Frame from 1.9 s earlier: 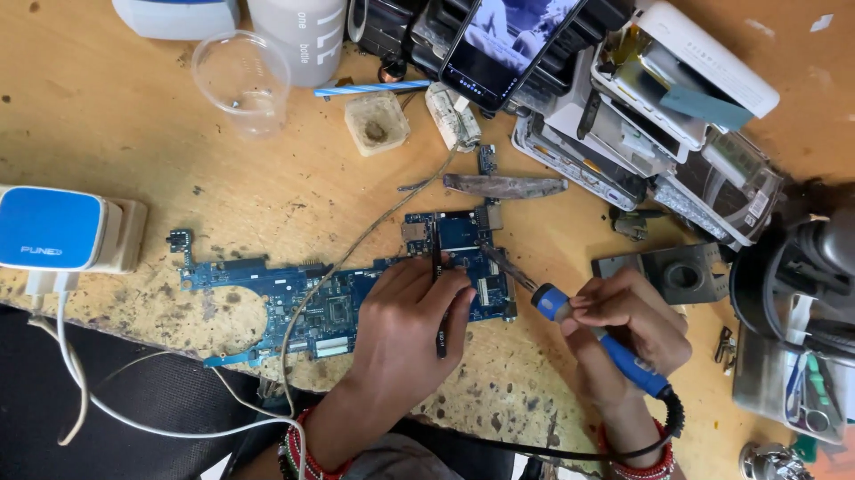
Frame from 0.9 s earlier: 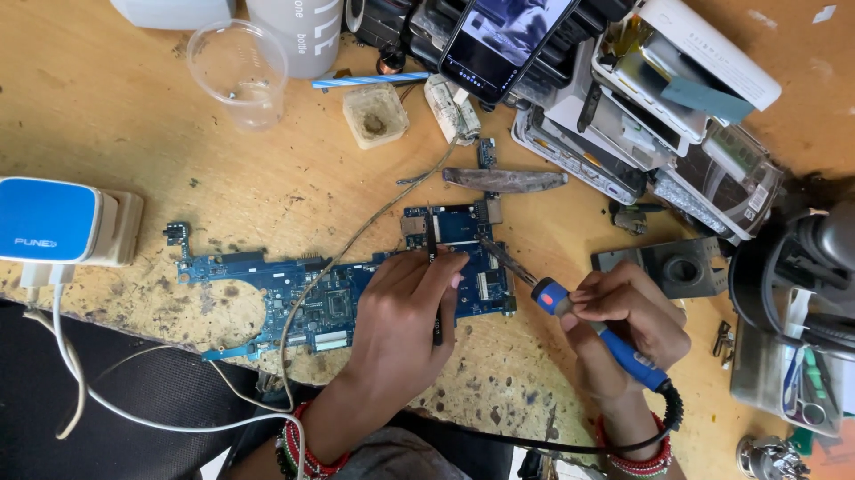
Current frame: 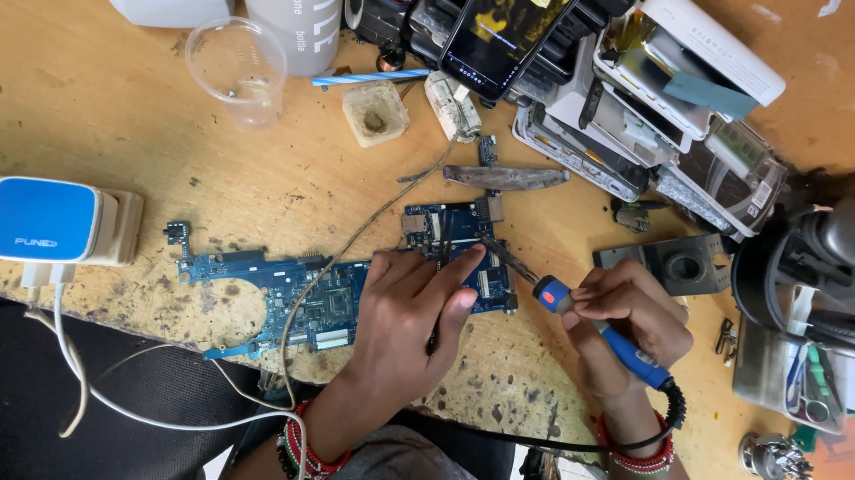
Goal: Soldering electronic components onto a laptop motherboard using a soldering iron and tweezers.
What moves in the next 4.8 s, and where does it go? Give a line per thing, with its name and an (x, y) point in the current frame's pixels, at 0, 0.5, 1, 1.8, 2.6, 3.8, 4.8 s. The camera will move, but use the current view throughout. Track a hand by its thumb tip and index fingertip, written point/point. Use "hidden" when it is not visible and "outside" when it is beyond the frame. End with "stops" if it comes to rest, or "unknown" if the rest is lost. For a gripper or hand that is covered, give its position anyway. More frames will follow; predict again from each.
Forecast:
blue soldering iron: (580, 313) (580, 314) (580, 314) (579, 314) (588, 306) (599, 287) (594, 281)
left hand: (466, 294)/(481, 252) (458, 288)/(457, 228) (458, 288)/(462, 236) (465, 281)/(465, 249) stops
right hand: (568, 300)/(581, 316) (568, 298)/(579, 319) (569, 300)/(578, 319) (567, 303)/(577, 321) (579, 295)/(591, 305) (606, 275)/(610, 282) (584, 278)/(607, 277)

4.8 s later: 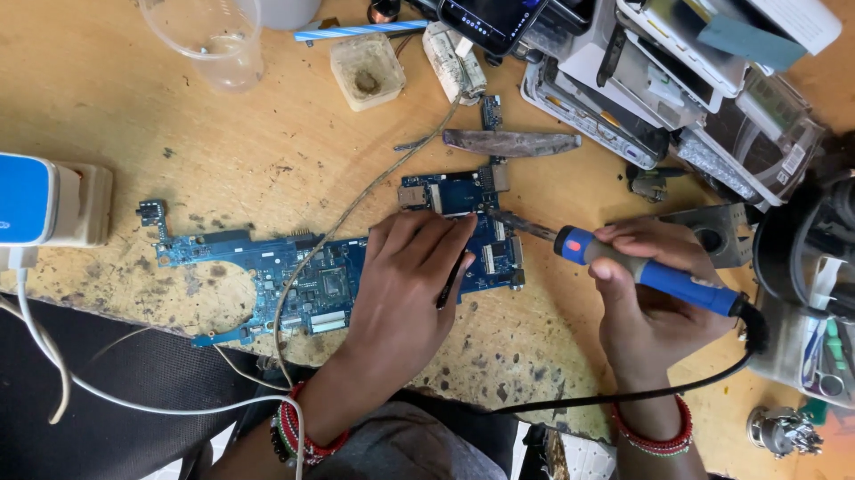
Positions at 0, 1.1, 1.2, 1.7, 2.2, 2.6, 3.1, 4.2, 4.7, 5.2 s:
right hand: (600, 254)/(625, 252) (620, 250)/(630, 259) (619, 249)/(629, 258) (625, 246)/(631, 253) (628, 247)/(631, 251) (625, 242)/(628, 249) (623, 238)/(624, 246) (620, 245)/(631, 252) stops

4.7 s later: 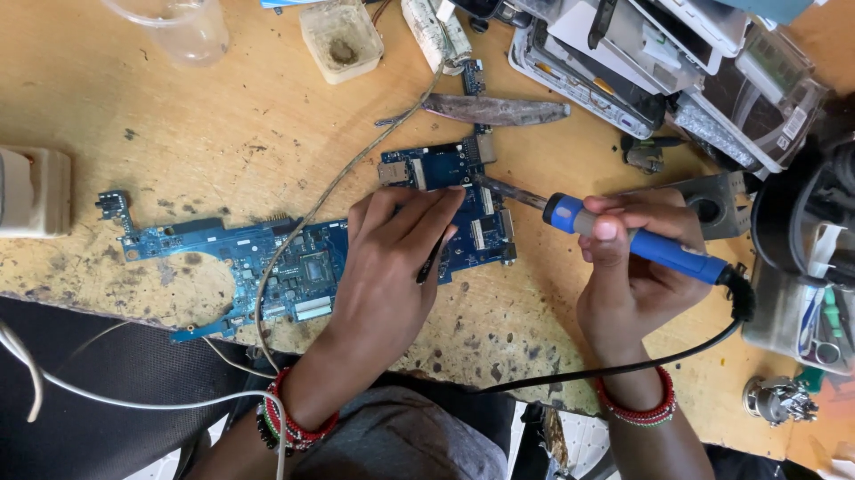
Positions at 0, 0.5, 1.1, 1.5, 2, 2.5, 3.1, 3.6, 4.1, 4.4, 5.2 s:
blue soldering iron: (598, 227) (598, 229) (589, 232) (597, 223) (593, 227) (600, 228) (597, 222) (598, 184) (601, 198) (592, 189) (616, 187)
right hand: (608, 217)/(619, 227) (613, 220)/(622, 227) (595, 237)/(603, 234) (586, 223)/(638, 216) (591, 237)/(607, 218) (594, 235)/(607, 226) (573, 223)/(607, 227) (552, 165)/(592, 163) (574, 200)/(613, 180) (572, 192)/(609, 161) (599, 179)/(624, 170)

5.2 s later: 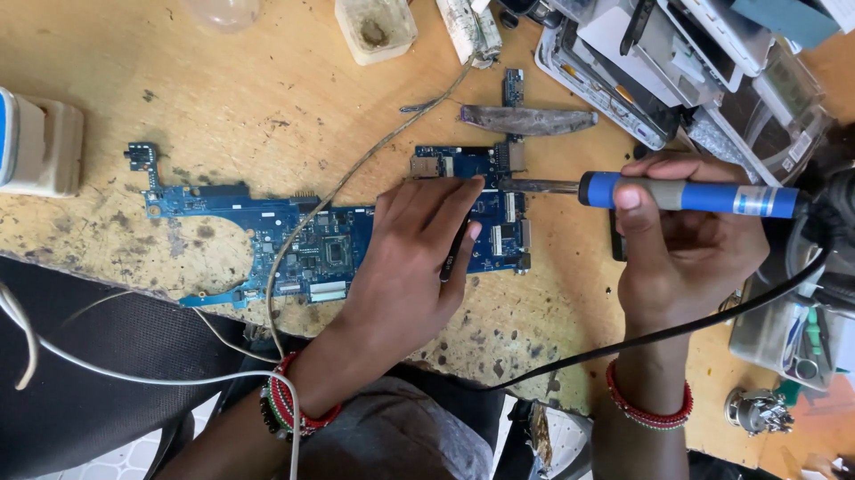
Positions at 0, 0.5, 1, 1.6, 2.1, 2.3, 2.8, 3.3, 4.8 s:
blue soldering iron: (644, 192) (649, 189) (652, 192) (647, 194) (637, 207) (637, 204) (626, 203) (624, 171) (668, 192)
right hand: (629, 183)/(652, 177) (636, 170)/(660, 177) (648, 170)/(670, 184) (641, 174)/(665, 185) (612, 203)/(642, 198) (609, 196)/(641, 191) (580, 190)/(612, 183) (580, 154)/(612, 152) (662, 176)/(698, 182)

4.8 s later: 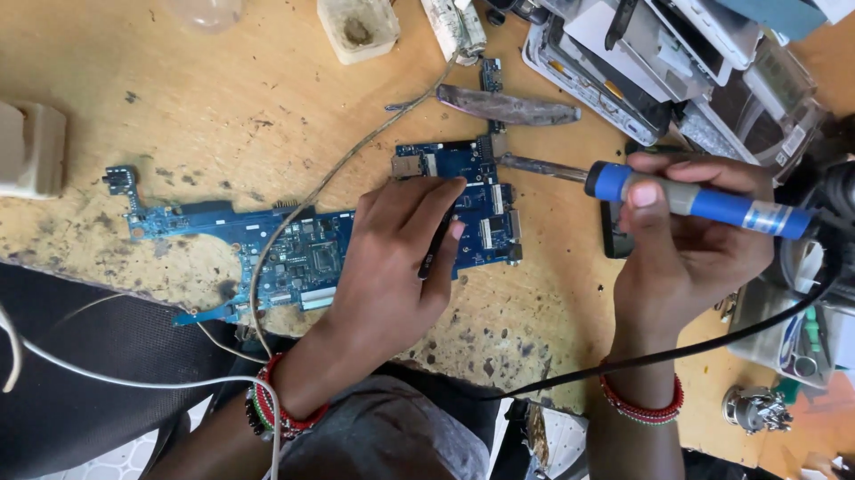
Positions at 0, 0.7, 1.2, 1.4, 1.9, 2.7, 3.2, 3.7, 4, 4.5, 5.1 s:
blue soldering iron: (649, 191) (625, 187) (625, 185) (621, 185) (622, 183) (614, 189) stops
left hand: (457, 230)/(464, 185) (456, 230)/(464, 184) (458, 230)/(465, 183) (454, 228)/(464, 181) (449, 217)/(459, 176) stops
right hand: (642, 175)/(679, 181) (625, 173)/(648, 175) (628, 168)/(648, 175) (622, 171)/(645, 175) (624, 166)/(643, 175) (619, 173)/(639, 177) stops

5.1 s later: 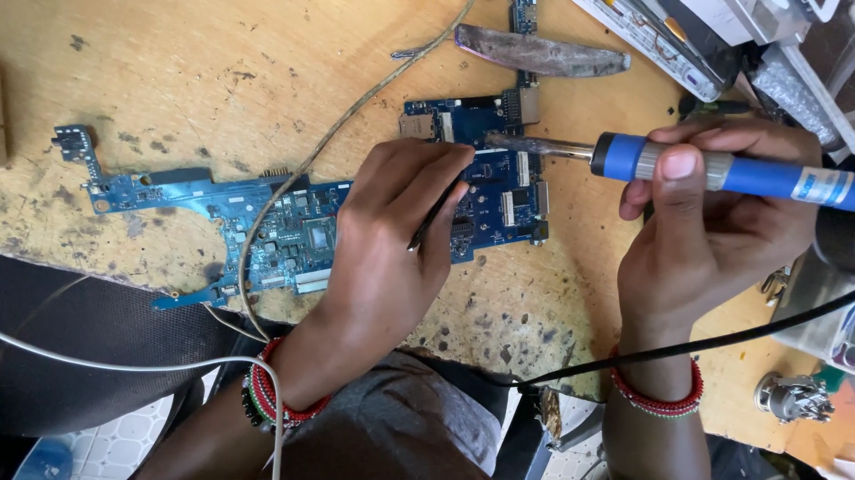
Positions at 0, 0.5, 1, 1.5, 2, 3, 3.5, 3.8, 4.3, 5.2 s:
right hand: (681, 141)/(711, 148) (681, 141)/(708, 147) (678, 125)/(703, 138) (672, 126)/(693, 140) (670, 129)/(695, 140) (667, 130)/(692, 145) (670, 129)/(694, 148) stops

